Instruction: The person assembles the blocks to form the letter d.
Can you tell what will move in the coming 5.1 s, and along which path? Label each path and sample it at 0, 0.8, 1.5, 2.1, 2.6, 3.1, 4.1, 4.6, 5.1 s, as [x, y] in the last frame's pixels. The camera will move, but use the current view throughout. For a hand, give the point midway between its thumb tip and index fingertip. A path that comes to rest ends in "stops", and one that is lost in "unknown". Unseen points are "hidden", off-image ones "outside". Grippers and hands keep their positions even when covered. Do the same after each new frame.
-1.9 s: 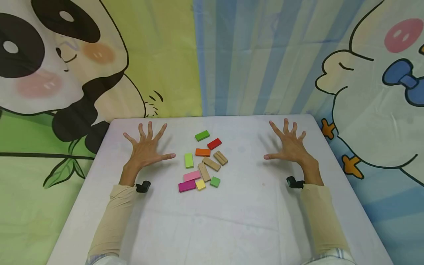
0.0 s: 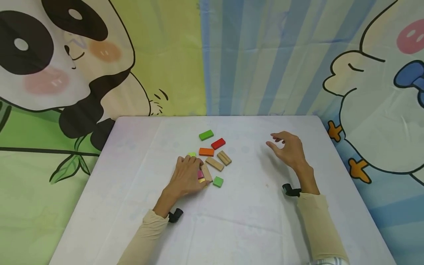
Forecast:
plain wooden block: [207, 173] [204, 174] [205, 174] [205, 174] [211, 172] [249, 183] [261, 178] [263, 174] [264, 171]
plain wooden block: [215, 164] [214, 164] [215, 168] [231, 160] [260, 150] stops
left hand: [204, 174] [202, 175] [202, 176] [201, 174] [209, 172] [248, 184] [259, 181] [262, 178] [262, 175]
right hand: [266, 140] [212, 161] [212, 167] [230, 162] [259, 151] [260, 150] [261, 148] [261, 150] [261, 152]

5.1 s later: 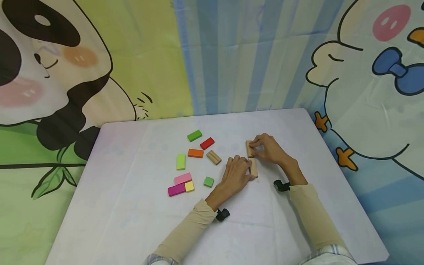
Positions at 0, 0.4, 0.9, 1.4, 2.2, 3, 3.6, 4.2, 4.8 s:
striped wooden block: [214, 158] [214, 158] [214, 158] [214, 158] [215, 156] [232, 149] [238, 143] [242, 139] [245, 137]
left hand: [252, 171] [252, 170] [249, 167] [219, 156] [213, 163] [229, 152] [233, 145] [237, 139] [241, 135]
right hand: [249, 149] [250, 150] [249, 151] [249, 159] [250, 163] stops

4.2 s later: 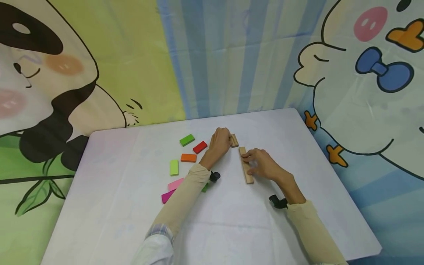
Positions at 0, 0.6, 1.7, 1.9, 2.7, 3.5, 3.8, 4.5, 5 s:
striped wooden block: [234, 141] [237, 139] [240, 141] [241, 142] [241, 141] [242, 145] stops
left hand: [230, 141] [233, 137] [237, 139] [237, 140] [237, 139] [239, 142] [239, 143] [199, 144] [197, 146]

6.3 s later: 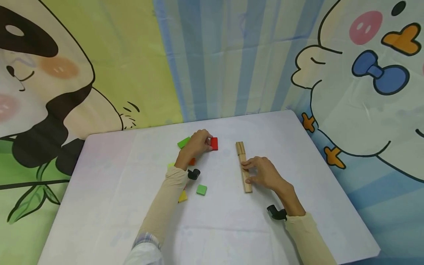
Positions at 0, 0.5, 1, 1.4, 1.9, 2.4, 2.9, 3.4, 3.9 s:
red block: [214, 144] [222, 138] [227, 136] [233, 135] [236, 134] stops
left hand: [210, 143] [218, 137] [223, 135] [229, 133] [233, 132] [234, 133] [235, 134] [235, 134] [228, 133]

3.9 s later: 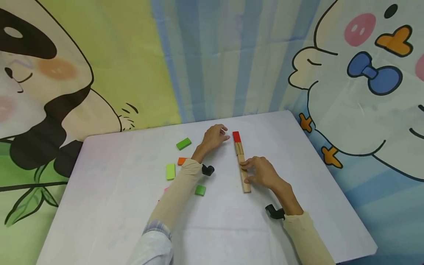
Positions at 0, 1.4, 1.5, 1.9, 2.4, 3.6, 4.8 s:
long green block: [184, 144] [184, 144] [184, 144] [184, 144] [185, 144] [201, 147] [217, 151]
left hand: [226, 134] [177, 142] [178, 141] [180, 141] [184, 145] [195, 149] [211, 152]

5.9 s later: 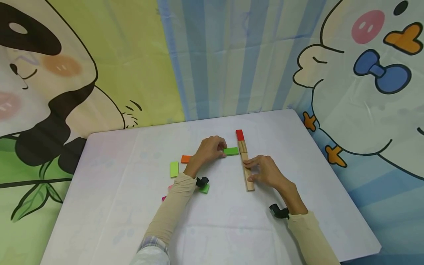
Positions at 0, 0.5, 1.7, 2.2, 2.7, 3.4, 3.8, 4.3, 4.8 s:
orange block: [186, 159] [186, 159] [189, 159] [190, 159] [193, 159] [200, 159] [206, 160] [211, 159] [215, 159]
left hand: [224, 153] [225, 152] [180, 159] [184, 162] [191, 159] [200, 161] [206, 161] [211, 161] [214, 161]

